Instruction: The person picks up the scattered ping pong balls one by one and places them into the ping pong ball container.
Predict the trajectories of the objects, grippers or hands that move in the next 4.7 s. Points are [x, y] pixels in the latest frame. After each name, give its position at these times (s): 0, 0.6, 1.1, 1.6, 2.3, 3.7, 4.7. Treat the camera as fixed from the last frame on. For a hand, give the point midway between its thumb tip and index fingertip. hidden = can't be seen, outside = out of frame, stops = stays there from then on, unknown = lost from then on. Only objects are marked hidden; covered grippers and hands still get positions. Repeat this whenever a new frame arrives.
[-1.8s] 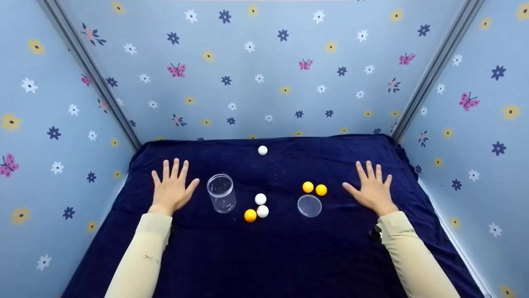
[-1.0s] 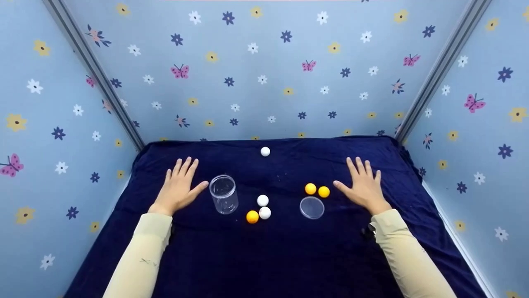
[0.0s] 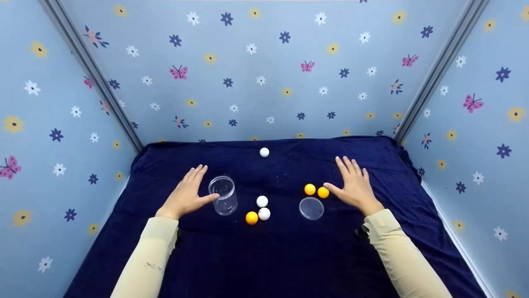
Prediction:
clear plastic container: [223, 195] [223, 195] [223, 195] [223, 195] [224, 195] [229, 188] [258, 195]
left hand: [207, 177] [211, 181] [215, 184] [216, 184] [217, 185] [222, 177] [251, 186]
right hand: [325, 167] [320, 171] [317, 175] [312, 178] [310, 182] [313, 185] [312, 186]

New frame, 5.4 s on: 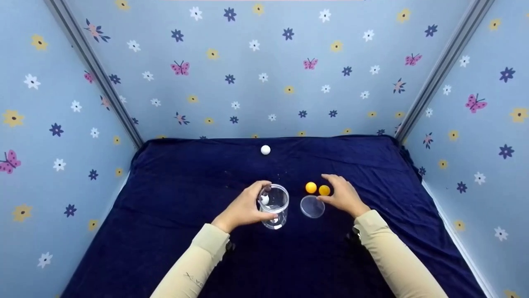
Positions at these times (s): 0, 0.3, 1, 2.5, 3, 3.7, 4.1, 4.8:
clear plastic container: [274, 206] [278, 212] [283, 223] stops
left hand: [268, 196] [272, 203] [278, 213] [277, 219] stops

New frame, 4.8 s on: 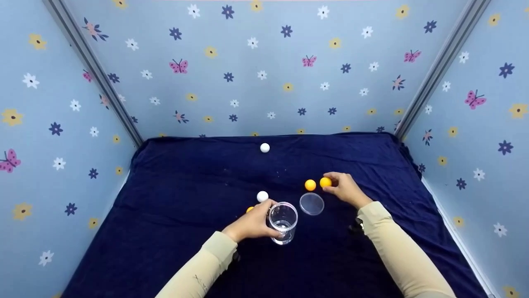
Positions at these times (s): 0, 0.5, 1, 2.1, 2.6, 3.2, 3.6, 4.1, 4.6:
orange ping pong ball: [326, 182] [322, 183] [319, 182] [308, 189] [303, 192] [296, 200] [292, 209] [288, 214] [288, 214]
right hand: [318, 178] [314, 178] [311, 178] [299, 185] [295, 189] [289, 199] [285, 207] [282, 210] [283, 212]

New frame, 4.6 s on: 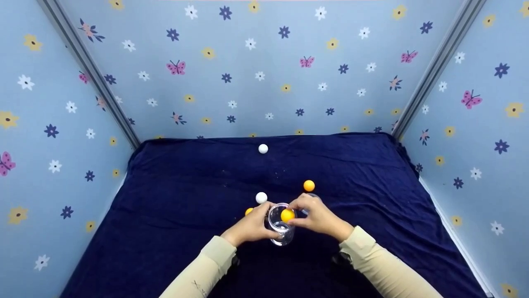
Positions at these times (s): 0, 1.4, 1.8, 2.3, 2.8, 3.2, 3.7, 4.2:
orange ping pong ball: [288, 215] [283, 237] [280, 237] [276, 226] [277, 223] [276, 225] [278, 233] [277, 233]
right hand: [282, 213] [283, 208] [289, 194] [295, 185] [300, 178] [303, 175] [307, 174] [308, 177]

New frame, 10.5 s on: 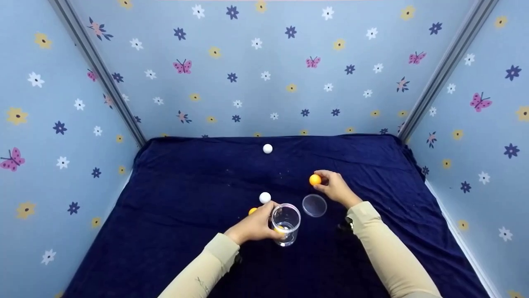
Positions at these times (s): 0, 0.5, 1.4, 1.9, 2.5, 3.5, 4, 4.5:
orange ping pong ball: [315, 180] [313, 181] [310, 184] [307, 186] [303, 187] [297, 193] [296, 198] [294, 206]
right hand: [309, 176] [307, 178] [304, 180] [300, 182] [296, 184] [290, 190] [289, 196] [289, 204]

